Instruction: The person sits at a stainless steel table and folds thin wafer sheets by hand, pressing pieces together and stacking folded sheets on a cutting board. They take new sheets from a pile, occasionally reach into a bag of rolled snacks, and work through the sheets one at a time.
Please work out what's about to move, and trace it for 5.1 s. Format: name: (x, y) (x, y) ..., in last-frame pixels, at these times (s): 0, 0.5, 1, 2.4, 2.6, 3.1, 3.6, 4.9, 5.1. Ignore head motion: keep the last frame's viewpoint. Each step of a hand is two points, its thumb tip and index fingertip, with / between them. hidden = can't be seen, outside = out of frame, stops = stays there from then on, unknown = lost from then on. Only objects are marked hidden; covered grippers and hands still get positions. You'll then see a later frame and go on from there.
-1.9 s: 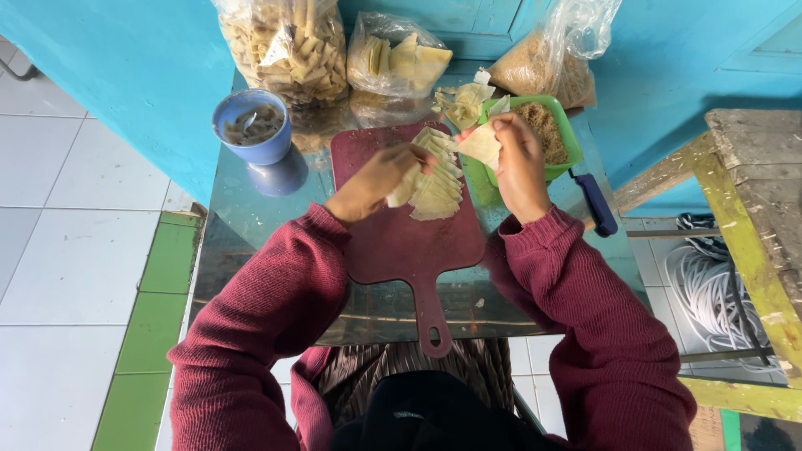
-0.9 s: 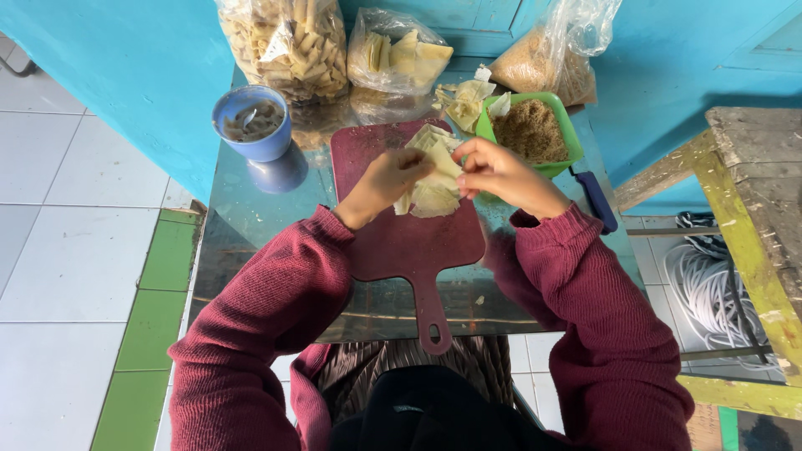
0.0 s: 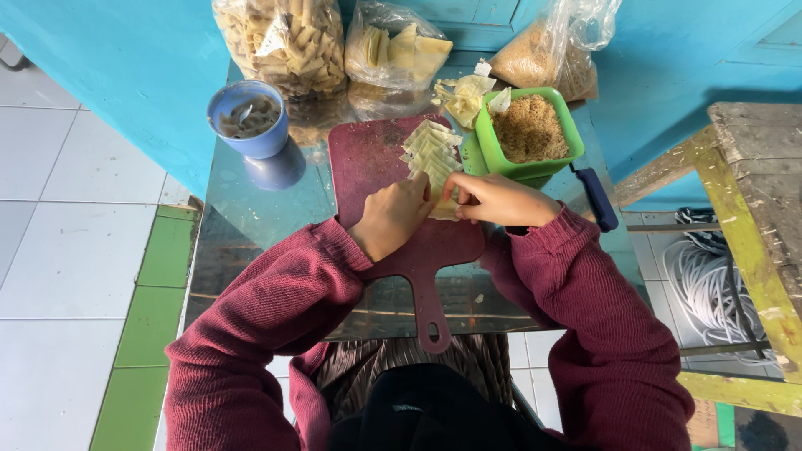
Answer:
thin triangular wafer sheet: (406, 206) (408, 211) (438, 167) (433, 211) (434, 214) (437, 217) stops
left hand: (433, 203)/(421, 193) (427, 193)/(423, 185) (429, 159)/(436, 138) (419, 208)/(413, 192) (420, 216)/(416, 191) (422, 217)/(421, 204) (428, 213)/(422, 207) (405, 64)/(408, 38) (435, 55)/(425, 29)
right hand: (459, 214)/(448, 198) (452, 207)/(445, 191) (455, 172)/(450, 165) (440, 212)/(443, 195) (440, 215)/(446, 195) (443, 218)/(447, 199) (454, 194)/(457, 180) (444, 195)/(435, 183) (445, 194)/(436, 183)

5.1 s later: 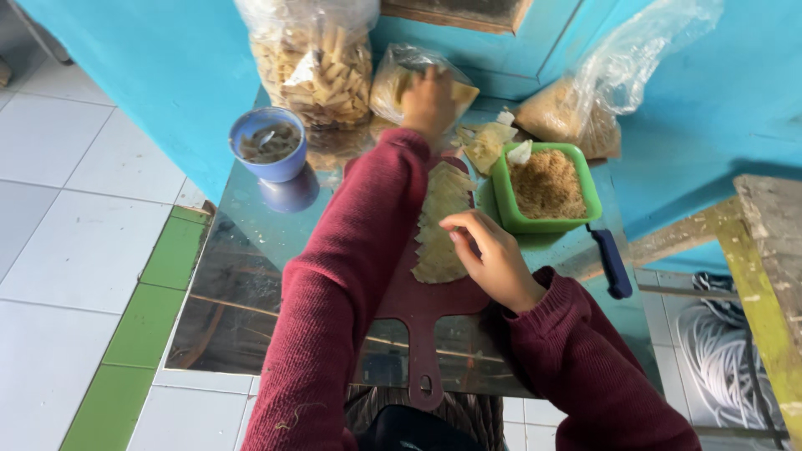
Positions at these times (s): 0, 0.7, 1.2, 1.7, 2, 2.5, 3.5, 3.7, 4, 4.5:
stack of triangular wafer sheets: (459, 94) (440, 78) (439, 136) (438, 221) (436, 236) (435, 236) (402, 238) (388, 267) (394, 283) (388, 304)
thin triangular wafer sheet: hidden hidden hidden hidden hidden hidden (482, 204) (480, 206) (446, 230) (449, 235)
left hand: (461, 95)/(453, 70) (463, 82)/(455, 66) (434, 65)/(431, 53) (433, 195)/(436, 180) (423, 195)/(434, 201) (419, 209)/(436, 206) (399, 208)/(421, 211) (415, 211)/(434, 224) (426, 215)/(445, 228) (429, 238)/(438, 222)
right hand: (455, 235)/(447, 223) (456, 233)/(449, 226) (457, 228)/(451, 222) (463, 226)/(461, 219) (453, 241)/(449, 233) (451, 241)/(449, 233) (512, 187)/(501, 184) (509, 188)/(500, 184) (458, 231)/(457, 225) (466, 230)/(463, 230)

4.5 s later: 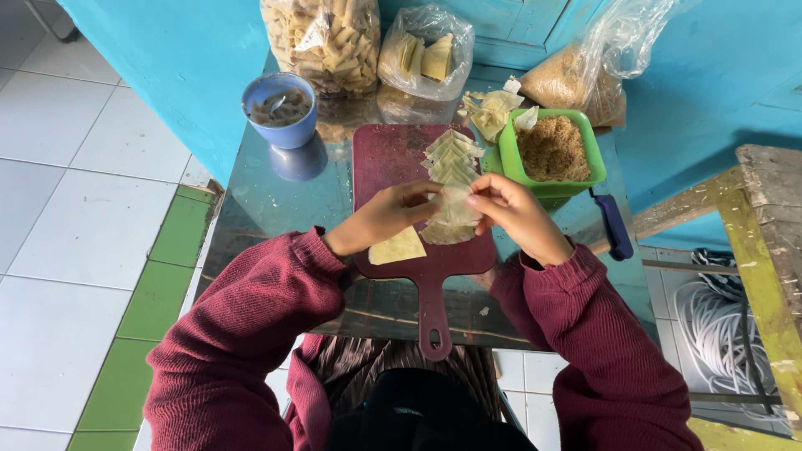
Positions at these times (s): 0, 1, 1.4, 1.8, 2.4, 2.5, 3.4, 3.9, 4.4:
stack of triangular wafer sheets: (399, 248) (399, 248) (419, 238) (453, 201) (449, 183) (448, 184) (440, 185) (442, 186) (429, 195)
thin triangular wafer sheet: (455, 205) (453, 240) stops
left hand: (435, 209)/(444, 195) (438, 243)/(440, 229) (429, 187)/(426, 189) (437, 207)/(438, 209) (426, 206)/(450, 206) (429, 209)/(448, 210) (441, 213)/(440, 222) (439, 214)/(433, 220) (433, 202)/(426, 201)
right hand: (472, 201)/(468, 201) (462, 236)/(471, 224) (439, 238)/(437, 208) (457, 203)/(459, 193) (454, 214)/(450, 199) (453, 215)/(451, 199) (451, 212)/(453, 204) (453, 212)/(458, 202) (472, 195)/(471, 190)

